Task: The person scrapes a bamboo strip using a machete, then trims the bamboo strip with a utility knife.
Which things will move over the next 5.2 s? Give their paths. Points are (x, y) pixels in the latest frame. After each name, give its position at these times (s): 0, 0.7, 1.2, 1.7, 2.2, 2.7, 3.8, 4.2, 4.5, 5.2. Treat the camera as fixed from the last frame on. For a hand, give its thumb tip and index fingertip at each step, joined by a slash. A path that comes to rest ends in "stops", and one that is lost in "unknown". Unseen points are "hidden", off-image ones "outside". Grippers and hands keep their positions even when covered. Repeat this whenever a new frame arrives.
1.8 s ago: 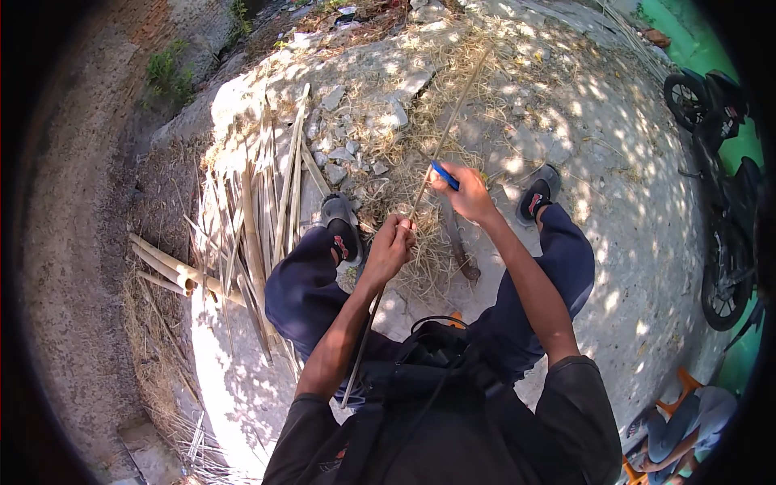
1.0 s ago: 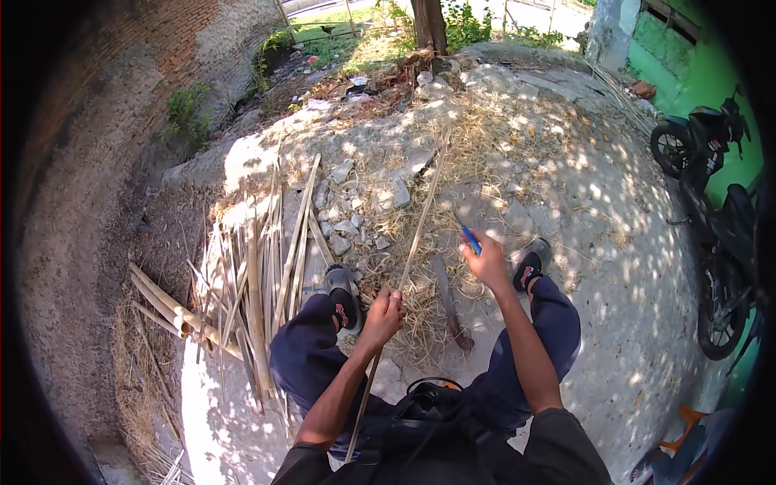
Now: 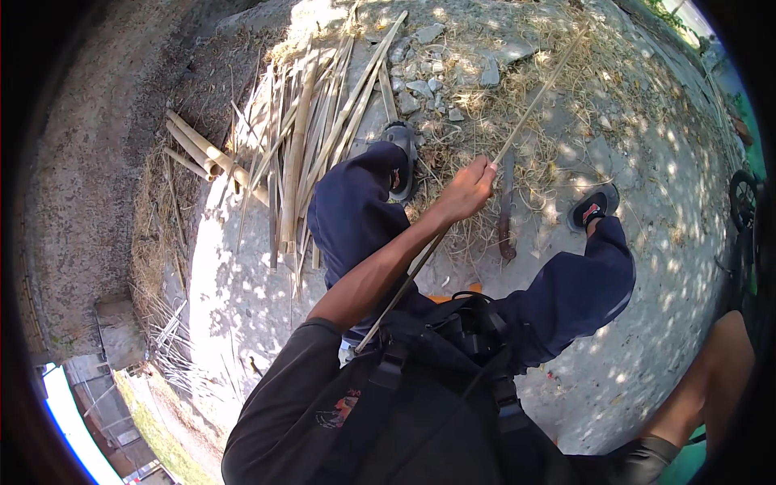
thin bamboo strip: (483, 179) (477, 167) (494, 173) (501, 176) (490, 199) (485, 196) (428, 262) (440, 220) (478, 195) (485, 197)
blue utility knife: hidden hidden hidden (523, 180) (559, 175) (521, 189) (535, 171) (540, 165) (520, 189) (506, 197)
left hand: (495, 170)/(488, 177) (484, 163)/(478, 178) (499, 170)/(502, 188) (505, 179)/(504, 197) (496, 198)/(488, 216) (491, 188)/(493, 202) (429, 266)/(417, 281) (444, 219)/(447, 229) (482, 192)/(485, 207) (489, 200)/(486, 211)

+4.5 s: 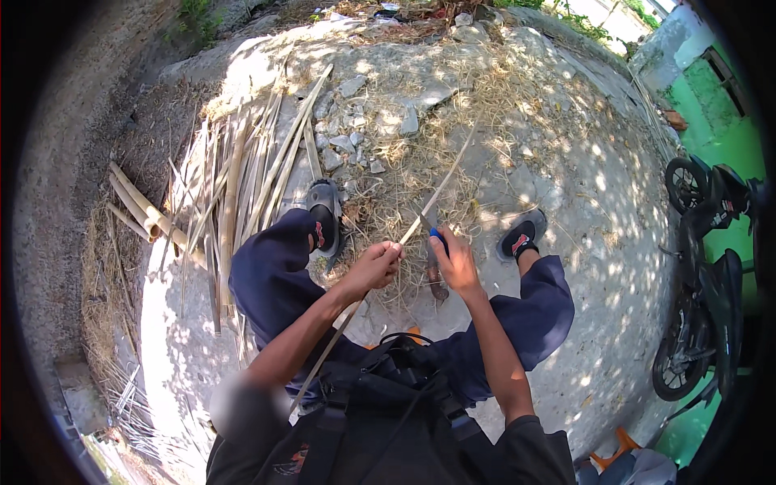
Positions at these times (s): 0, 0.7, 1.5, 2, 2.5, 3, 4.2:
thin bamboo strip: (395, 249) (403, 249) (399, 248) (394, 264) (348, 307) (327, 307) (406, 247)
blue utility knife: (436, 236) (423, 246) (419, 243) (448, 222) (465, 212) (463, 199) (461, 219)
left hand: (399, 245)/(404, 258) (406, 252)/(406, 262) (399, 255)/(392, 256) (394, 271)/(388, 269) (350, 315)/(343, 310) (326, 316)/(320, 312) (408, 244)/(416, 267)
right hand: (435, 238)/(438, 235) (419, 248)/(424, 245) (413, 245)/(420, 246) (444, 221)/(449, 226) (461, 207)/(464, 213) (454, 190)/(458, 194) (438, 216)/(438, 222)

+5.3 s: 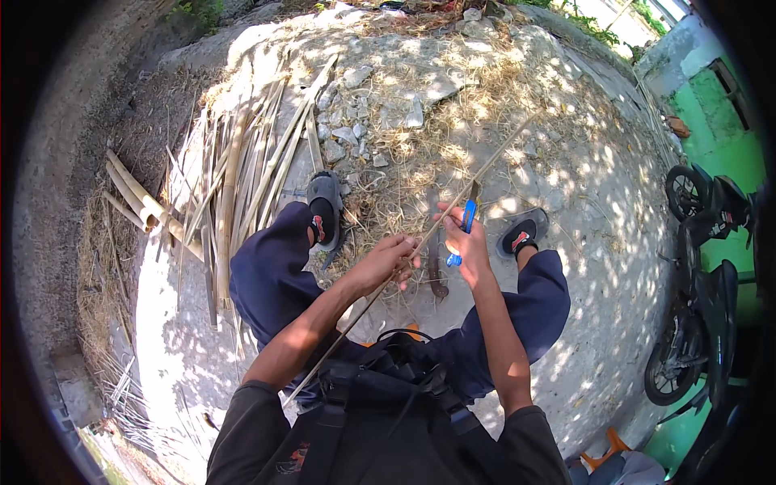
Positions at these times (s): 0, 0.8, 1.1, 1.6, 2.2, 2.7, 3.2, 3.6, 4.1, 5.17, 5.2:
thin bamboo strip: (416, 250) (410, 238) (408, 242) (405, 246) (392, 259) (345, 306) (337, 318) (365, 248) (421, 242) stops
blue utility knife: (468, 217) (433, 238) (430, 242) (430, 245) (450, 216) (483, 204) (489, 215) (463, 222) stops
left hand: (416, 237)/(420, 251) (410, 239)/(414, 248) (409, 241)/(407, 247) (408, 242)/(401, 249) (398, 255)/(391, 258) (344, 309)/(339, 311) (336, 321)/(331, 323) (367, 247)/(362, 253) (424, 245)/(420, 247) (418, 242)/(414, 246) (418, 242)/(414, 245)
right hand: (446, 220)/(441, 206) (430, 241)/(435, 237) (425, 245)/(430, 241) (422, 248)/(427, 243) (447, 217)/(451, 218) (479, 202)/(482, 204) (494, 201)/(485, 208) (453, 221)/(448, 216) (440, 227)/(436, 223) stops

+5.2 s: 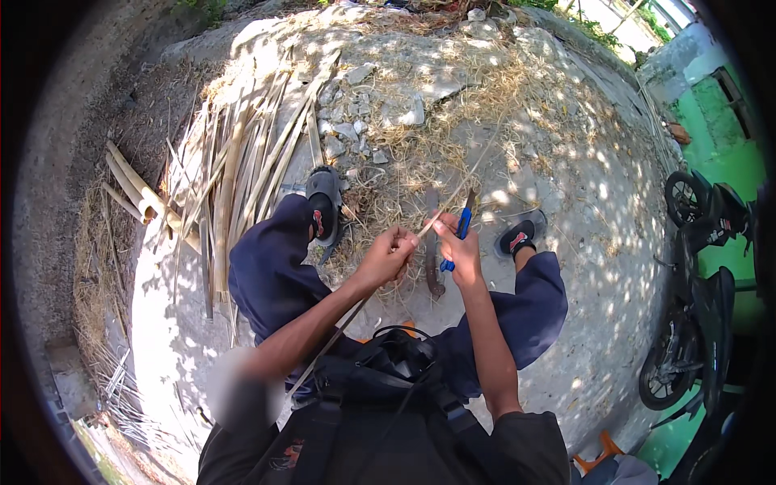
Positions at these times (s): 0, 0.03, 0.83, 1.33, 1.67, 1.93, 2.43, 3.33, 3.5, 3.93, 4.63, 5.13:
thin bamboo strip: (415, 239) (415, 239) (416, 246) (408, 240) (409, 243) (408, 245) (403, 246) (339, 324) (333, 326) (335, 314) (426, 242) (423, 240)
blue utility knife: (462, 224) (462, 224) (460, 224) (430, 233) (431, 238) (433, 237) (435, 231) (494, 203) (487, 202) (493, 210) (485, 224) (474, 222)
left hand: (417, 238)/(413, 242) (417, 238)/(413, 241) (421, 247)/(423, 259) (415, 242)/(414, 252) (414, 245)/(421, 256) (413, 246)/(421, 258) (408, 247)/(417, 259) (342, 329)/(350, 342) (336, 331)/(344, 344) (339, 318)/(345, 324) (430, 247)/(423, 252) (421, 234)/(423, 245)
right hand: (439, 223)/(435, 215) (438, 224)/(435, 215) (439, 224)/(434, 212) (429, 235)/(434, 236) (428, 241)/(433, 238) (429, 241)/(435, 237) (432, 232)/(437, 232) (494, 201)/(492, 202) (487, 202)/(486, 208) (500, 197)/(485, 204) (461, 219)/(456, 214) (447, 222)/(446, 213)

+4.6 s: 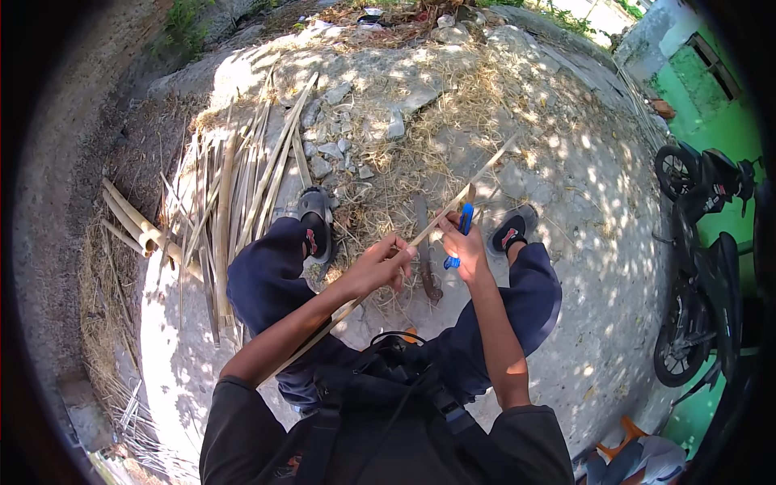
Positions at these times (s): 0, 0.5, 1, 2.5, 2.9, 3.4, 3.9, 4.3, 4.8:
thin bamboo strip: (410, 246) (406, 244) (398, 250) (385, 255) (349, 302) (326, 325) (394, 249) (411, 246) (403, 246)
blue utility knife: (466, 222) (454, 221) (449, 219) (434, 225) (462, 206) (469, 218) (449, 222) (457, 225) (450, 223)
left hand: (412, 250)/(407, 255) (403, 238)/(406, 249) (400, 247)/(402, 258) (386, 253)/(386, 272) (347, 305)/(347, 326) (325, 326)/(324, 346) (390, 249)/(393, 267) (408, 246)/(414, 262) (404, 249)/(404, 256)
right hand: (441, 220)/(436, 216) (427, 224)/(427, 216) (428, 220)/(426, 212) (429, 228)/(435, 229) (459, 205)/(459, 213) (472, 198)/(460, 213) (431, 222)/(426, 213) (434, 222)/(429, 217) (425, 223)/(422, 213)

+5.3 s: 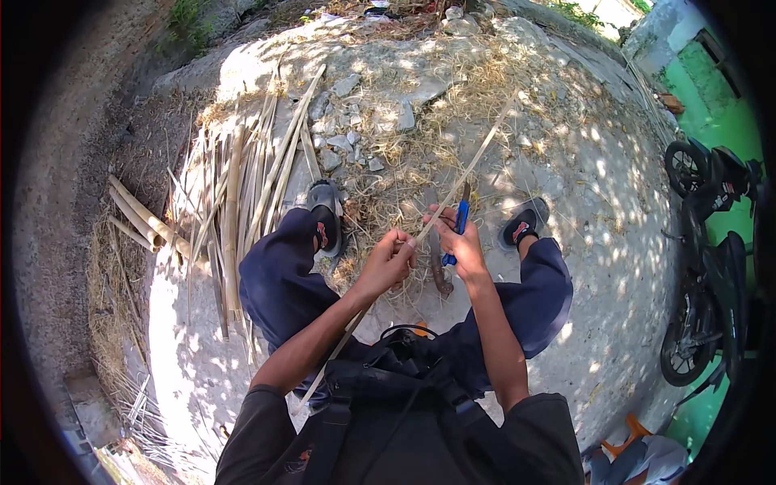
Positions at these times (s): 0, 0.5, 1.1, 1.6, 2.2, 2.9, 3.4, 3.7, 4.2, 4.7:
thin bamboo strip: (415, 241) (408, 239) (402, 241) (399, 243) (376, 268) (362, 291) (348, 314) (346, 320) (345, 316) (386, 237)
blue utility knife: (461, 218) (443, 214) (428, 233) (430, 229) (443, 215) (457, 201) (475, 180) (482, 170) (497, 177) (469, 195)
left hand: (416, 244)/(413, 246) (407, 237)/(407, 242) (405, 239)/(403, 243) (403, 239)/(399, 245) (379, 267)/(375, 270) (363, 291)/(362, 291) (348, 315)/(348, 315) (345, 323)/(344, 323) (343, 320)/(343, 319) (384, 238)/(385, 240)
right hand: (436, 222)/(433, 209) (441, 220)/(436, 219) (423, 237)/(428, 233) (425, 232)/(433, 232) (440, 217)/(448, 218) (452, 204)/(459, 205) (472, 181)/(478, 180) (481, 165)/(485, 169) (503, 157)/(497, 175) (443, 200)/(443, 188)

